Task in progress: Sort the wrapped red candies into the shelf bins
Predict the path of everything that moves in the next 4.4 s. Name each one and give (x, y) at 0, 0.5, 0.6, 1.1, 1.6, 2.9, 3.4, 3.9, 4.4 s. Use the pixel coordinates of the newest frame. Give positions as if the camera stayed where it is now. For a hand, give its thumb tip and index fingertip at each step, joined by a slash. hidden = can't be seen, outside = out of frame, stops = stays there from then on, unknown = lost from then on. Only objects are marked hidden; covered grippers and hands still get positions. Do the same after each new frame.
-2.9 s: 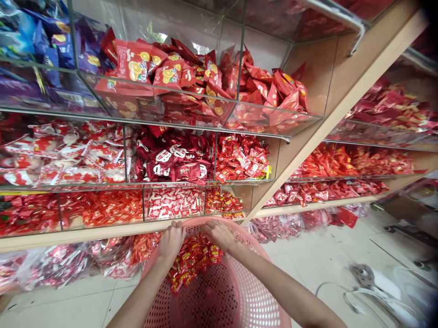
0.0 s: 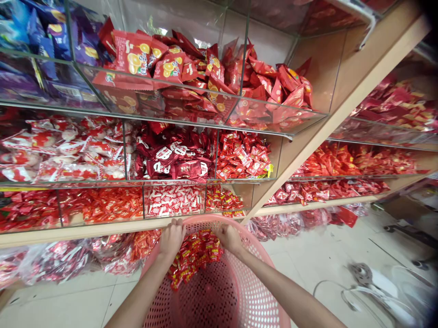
small bunch of red and yellow candies: hidden hidden hidden hidden (223, 198) (215, 239) (212, 240) hidden hidden
right hand: (215, 230)/(221, 239) (222, 204)/(218, 202) (222, 205)/(217, 203) (219, 203)/(215, 198) (224, 189)/(225, 188) (210, 242)/(210, 241) (209, 244)/(209, 241) (207, 242)/(212, 237) (221, 204)/(221, 205)

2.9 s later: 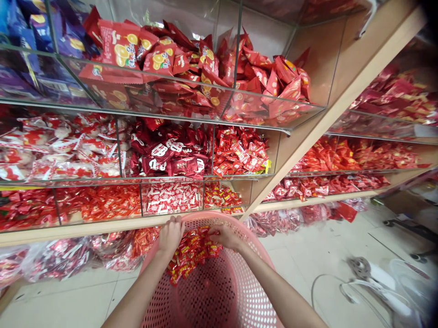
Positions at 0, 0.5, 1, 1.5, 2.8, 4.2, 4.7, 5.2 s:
right hand: (209, 238)/(209, 238) (208, 240)/(208, 238) (205, 238)/(211, 234) (219, 201)/(219, 202) (200, 225)/(205, 223) (213, 197)/(215, 198) (211, 201)/(214, 199) (212, 198)/(213, 195)

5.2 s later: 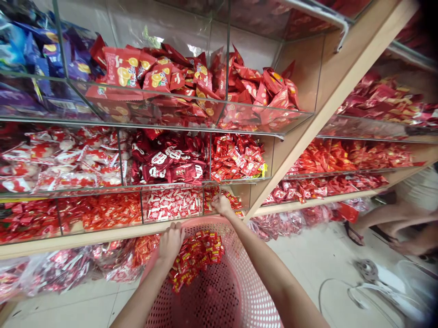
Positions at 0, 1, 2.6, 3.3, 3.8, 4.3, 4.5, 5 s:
small bunch of red and yellow candies: (214, 200) (199, 233) hidden hidden hidden hidden hidden hidden
right hand: (212, 203)/(213, 200) (198, 238)/(200, 231) unknown

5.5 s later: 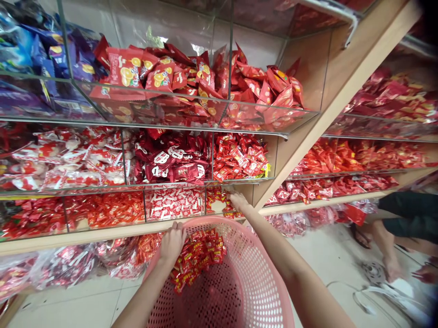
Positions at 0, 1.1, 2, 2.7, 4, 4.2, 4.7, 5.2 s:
small bunch of red and yellow candies: hidden (217, 225) (211, 238) hidden hidden hidden hidden hidden
right hand: (231, 201)/(228, 201) (218, 225)/(217, 222) (212, 241)/(212, 236) (202, 246)/(202, 247) (223, 238)/(226, 242) (221, 242)/(227, 244) (217, 244)/(223, 245) (217, 252)/(217, 256)

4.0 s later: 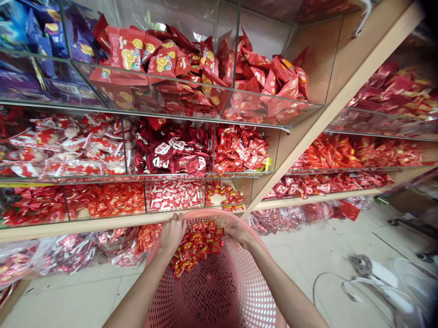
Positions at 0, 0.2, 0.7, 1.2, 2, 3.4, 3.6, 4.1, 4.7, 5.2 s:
pink perforated plastic basket: (214, 275) (213, 275) (214, 276) (213, 275) (213, 270) (203, 246) (203, 248) (209, 250) (209, 252) (215, 265)
right hand: (221, 229)/(224, 232) (219, 232)/(225, 234) (215, 234)/(221, 236) (215, 241)/(215, 246) (221, 208)/(219, 210) (201, 186)/(200, 182) (201, 188)/(202, 185) (214, 186)/(213, 189) (221, 186)/(219, 183) (223, 187)/(222, 184)

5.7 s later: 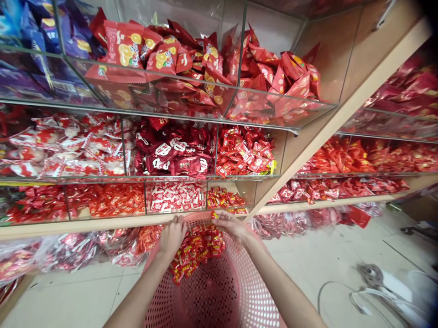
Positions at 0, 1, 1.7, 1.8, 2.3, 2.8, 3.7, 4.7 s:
right hand: (213, 222)/(212, 214) (211, 239)/(209, 234) (211, 225)/(213, 224) (216, 212)/(217, 212) (225, 197)/(224, 198) (219, 218)/(220, 219) (219, 205)/(223, 214) (218, 203)/(219, 201)

